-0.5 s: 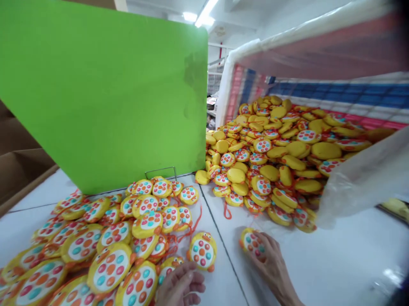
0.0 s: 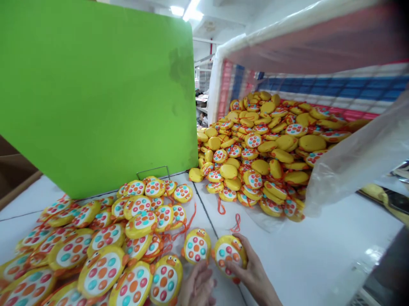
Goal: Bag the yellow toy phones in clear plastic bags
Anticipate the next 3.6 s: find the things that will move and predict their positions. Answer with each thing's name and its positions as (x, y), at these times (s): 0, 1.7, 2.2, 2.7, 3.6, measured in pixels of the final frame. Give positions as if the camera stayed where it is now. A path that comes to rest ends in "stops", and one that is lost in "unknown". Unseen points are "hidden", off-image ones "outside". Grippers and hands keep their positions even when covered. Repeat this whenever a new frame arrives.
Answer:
yellow duck toy phone: (229, 254) hidden hidden hidden outside

